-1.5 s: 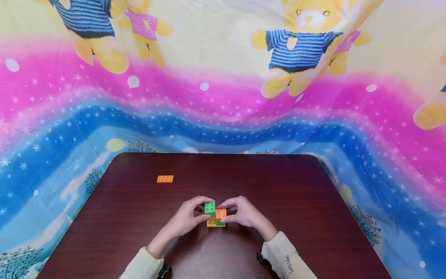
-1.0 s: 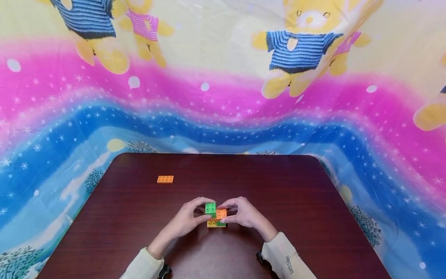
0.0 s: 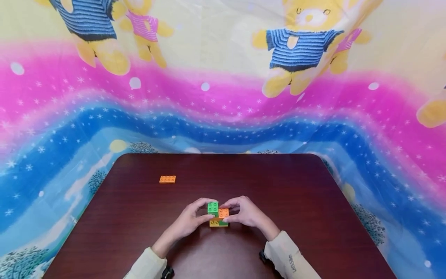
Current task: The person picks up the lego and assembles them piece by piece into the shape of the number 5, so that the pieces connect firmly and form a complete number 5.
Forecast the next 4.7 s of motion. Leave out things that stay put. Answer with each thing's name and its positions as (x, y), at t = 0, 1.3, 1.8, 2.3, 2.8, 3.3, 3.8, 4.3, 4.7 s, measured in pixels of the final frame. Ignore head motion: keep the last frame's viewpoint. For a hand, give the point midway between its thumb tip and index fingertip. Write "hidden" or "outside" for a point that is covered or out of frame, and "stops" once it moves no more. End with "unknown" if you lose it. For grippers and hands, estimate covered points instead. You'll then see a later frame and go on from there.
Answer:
left hand: (218, 210) (218, 212) (218, 212) (218, 212) (218, 211) (219, 211) (219, 212) (215, 211) (184, 182)

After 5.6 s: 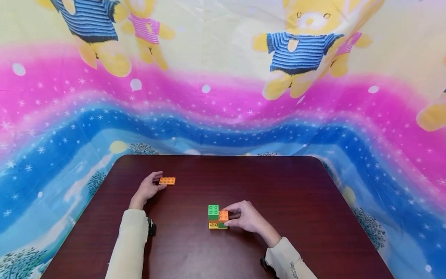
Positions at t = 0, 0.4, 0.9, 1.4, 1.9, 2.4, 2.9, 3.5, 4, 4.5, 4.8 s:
flat orange lego plate: (167, 181) (173, 184) (173, 183) (175, 180) (180, 180) (187, 181) (195, 186) (206, 194) (213, 201) (217, 204) (218, 205)
left hand: (165, 179) (170, 185) (170, 186) (173, 183) (178, 181) (185, 183) (193, 188) (204, 197) (211, 203) (215, 207) (215, 208)

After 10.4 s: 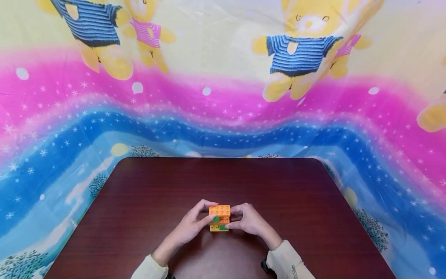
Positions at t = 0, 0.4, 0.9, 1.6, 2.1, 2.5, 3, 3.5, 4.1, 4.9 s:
flat orange lego plate: (220, 210) (220, 211) (220, 210) (220, 210) (220, 210) (220, 206) (220, 197) (220, 190) (220, 183) (220, 178)
green square lego brick: (216, 219) (216, 219) (216, 219) (216, 219) (216, 219) (217, 215) (216, 207) (216, 199) (217, 190) (216, 185)
yellow, green and orange lego stack: (220, 225) (221, 225) (221, 225) (221, 225) (221, 224) (220, 223) (221, 218) (221, 213) (222, 206) (222, 201)
left hand: (219, 211) (219, 213) (219, 213) (219, 212) (219, 212) (219, 208) (220, 199) (219, 190) (218, 184) (218, 181)
right hand: (226, 222) (226, 223) (226, 223) (226, 223) (226, 222) (225, 219) (225, 213) (226, 207) (227, 199) (227, 195)

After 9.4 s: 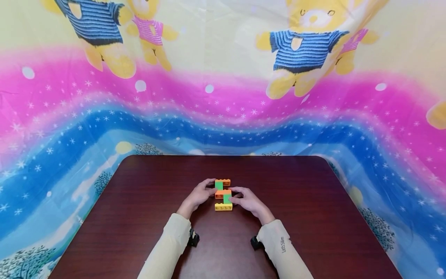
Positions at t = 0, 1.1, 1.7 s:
left hand: (218, 185) (218, 184) (192, 176)
right hand: (230, 194) (231, 194) (254, 189)

